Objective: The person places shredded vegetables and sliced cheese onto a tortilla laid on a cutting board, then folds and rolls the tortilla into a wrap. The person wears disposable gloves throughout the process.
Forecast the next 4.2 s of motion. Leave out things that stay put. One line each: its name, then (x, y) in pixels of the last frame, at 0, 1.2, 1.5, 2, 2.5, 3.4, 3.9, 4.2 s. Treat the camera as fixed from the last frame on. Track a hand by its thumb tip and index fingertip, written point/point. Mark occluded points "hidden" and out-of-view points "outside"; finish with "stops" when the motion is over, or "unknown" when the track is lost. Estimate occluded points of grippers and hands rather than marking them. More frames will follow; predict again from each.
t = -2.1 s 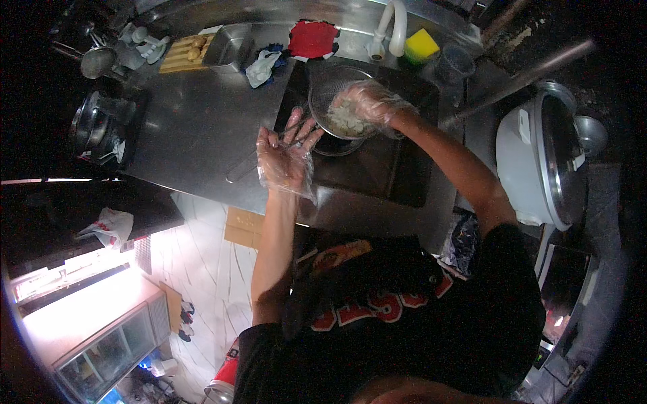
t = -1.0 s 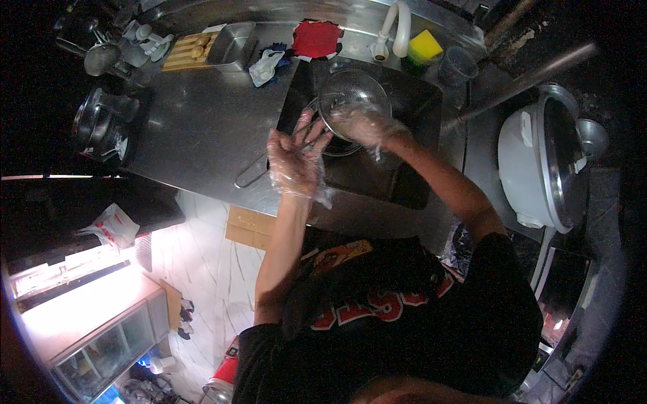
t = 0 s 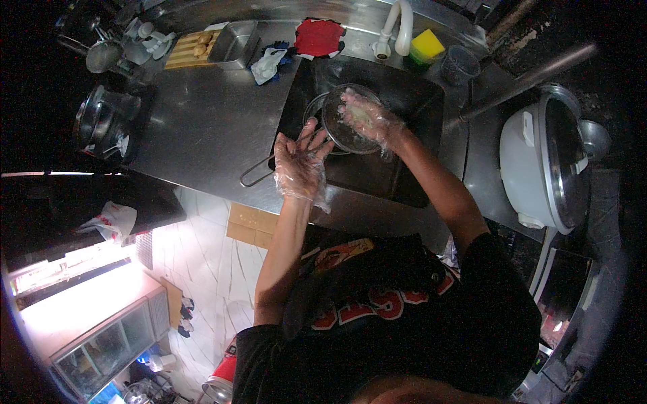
metal mesh strainer with long handle: (355, 119) (350, 117) (350, 119) (351, 124) (341, 127) (262, 80) (254, 83) (254, 83)
handful of chopped white onion: (359, 115) hidden hidden hidden (354, 109) hidden hidden (267, 271)
left hand: (278, 135)/(295, 148) (272, 139)/(288, 151) (270, 143)/(287, 155) (272, 145)/(289, 155) (263, 149)/(282, 160) (212, 132)/(222, 128) (235, 140)/(245, 134) (240, 264)/(234, 262)
right hand: (351, 96)/(341, 98) (332, 88)/(332, 90) (329, 82)/(328, 82) (331, 97)/(342, 106) (345, 92)/(339, 103) (364, 80)/(372, 97) (366, 105)/(378, 118) (253, 290)/(276, 279)

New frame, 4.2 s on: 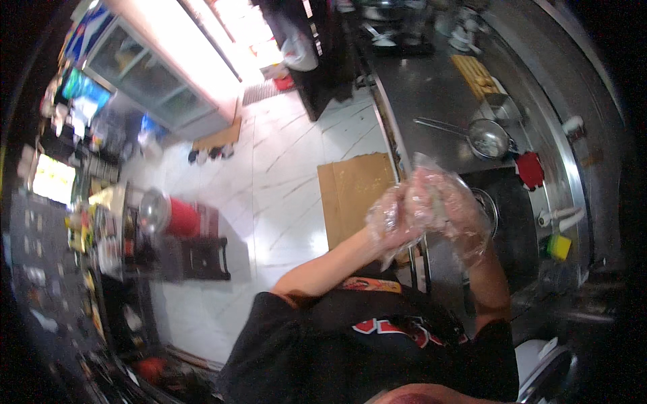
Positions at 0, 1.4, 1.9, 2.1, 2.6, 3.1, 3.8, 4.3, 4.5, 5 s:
handful of chopped white onion: (433, 205) (109, 311) (96, 316) (92, 316) (99, 322) (100, 323) (99, 320) (98, 317) stops
left hand: (403, 181)/(419, 175) (108, 317)/(108, 319) (98, 320)/(96, 317) (98, 327)/(99, 322) (102, 329)/(101, 330) (100, 325)/(99, 326) (98, 323)/(96, 323) (96, 321)/(95, 320) stops
right hand: (429, 198)/(441, 214) (100, 315)/(105, 318) (92, 319)/(93, 321) (90, 319)/(91, 320) (97, 322)/(98, 323) (98, 325)/(98, 323) (97, 319)/(97, 319) (94, 315)/(96, 316) stops

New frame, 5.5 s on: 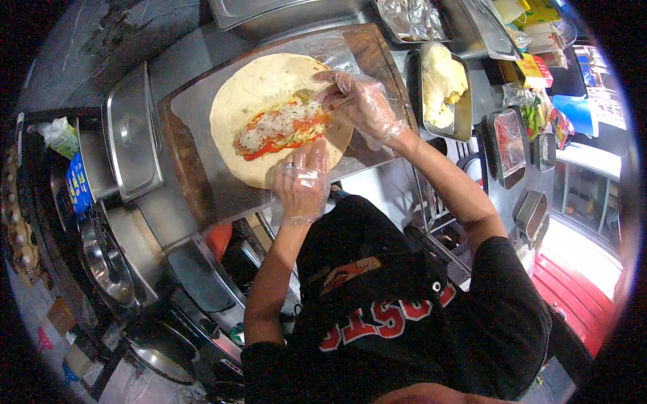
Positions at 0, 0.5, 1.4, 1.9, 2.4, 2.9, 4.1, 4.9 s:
handful of chopped white onion: (277, 125) (277, 125) (286, 118) (270, 123) (272, 125) (293, 116) stops
left hand: (323, 159)/(321, 142) (324, 148)/(320, 142) (280, 137)/(278, 124) (249, 140)/(247, 134) (255, 135)/(252, 115) (242, 128)/(242, 108) (252, 149)/(238, 133) (293, 130)/(259, 99)
right hand: (335, 103)/(319, 83) (333, 112)/(323, 99) (316, 114)/(310, 102) (298, 127)/(287, 113) (299, 126)/(281, 105) (310, 119)/(290, 87) (340, 102)/(337, 93) (428, 100)/(380, 80)

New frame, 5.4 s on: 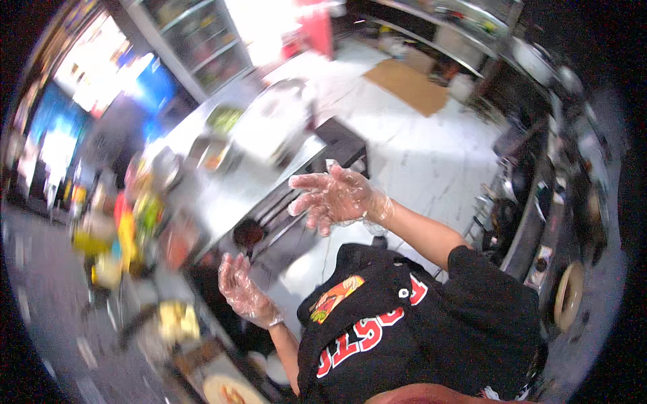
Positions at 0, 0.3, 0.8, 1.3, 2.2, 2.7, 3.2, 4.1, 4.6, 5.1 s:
left hand: (252, 270)/(236, 261) (333, 118)/(333, 115) (377, 39)/(377, 42) (403, 12)/(404, 15) outside outside outside (418, 51)/(422, 51) (419, 105)/(419, 101) (382, 263)/(388, 244)
right hand: (338, 155)/(300, 176) (471, 95)/(446, 84) (480, 59)/(467, 51) (483, 41)/(476, 35) (430, 2)/(429, 8) (427, 10)/(431, 11) (433, 1)/(432, 5) (384, 34)/(385, 41) (349, 80)/(353, 89) (279, 185)/(281, 197)

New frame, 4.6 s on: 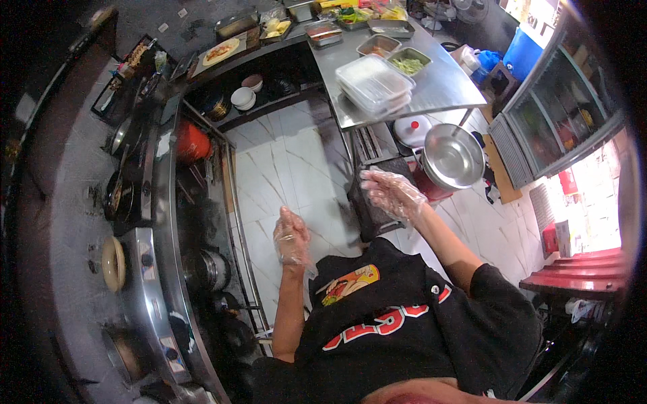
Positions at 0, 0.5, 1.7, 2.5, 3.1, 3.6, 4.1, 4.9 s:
left hand: (281, 209)/(293, 226) (218, 114)/(225, 126) (267, 43)/(266, 39) (272, 41)/(270, 33) stops
right hand: (377, 175)/(366, 177) (297, 75)/(291, 77) (287, 35)/(299, 34) (292, 38)/(292, 34) (295, 42)/(296, 39) (293, 37)/(300, 35) (296, 41)/(300, 39) (298, 44)/(300, 42)

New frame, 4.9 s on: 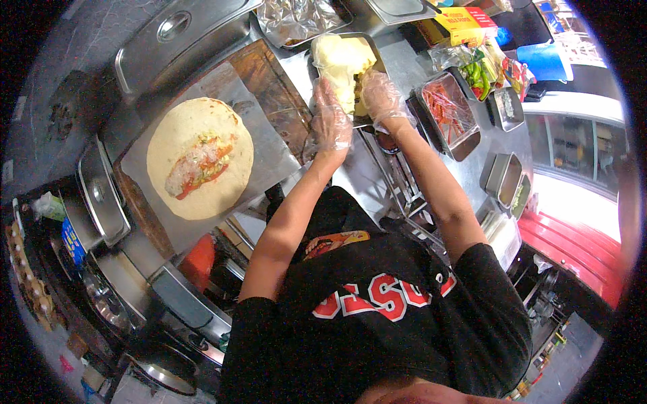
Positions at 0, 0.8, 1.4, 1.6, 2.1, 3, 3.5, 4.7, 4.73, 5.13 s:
handful of yellow cheese pieces: (363, 89) (364, 88) (216, 163) (195, 174) (189, 170) stops
left hand: (337, 107)/(322, 79) (355, 108)/(346, 79) (216, 184)/(201, 169) (193, 192)/(184, 182) (180, 188)/(176, 181) (177, 179)/(172, 176) (183, 180)/(174, 175) (182, 184)/(171, 176) (181, 186)/(171, 178) (176, 186)/(172, 179)
right hand: (363, 87)/(365, 81) (379, 91)/(365, 80) (224, 174)/(224, 168) (207, 181)/(211, 177) (186, 174)/(190, 162) (178, 171)/(185, 159) (182, 167)/(189, 156) (187, 145)/(195, 137) (189, 145)/(196, 137) (198, 164)/(190, 152)

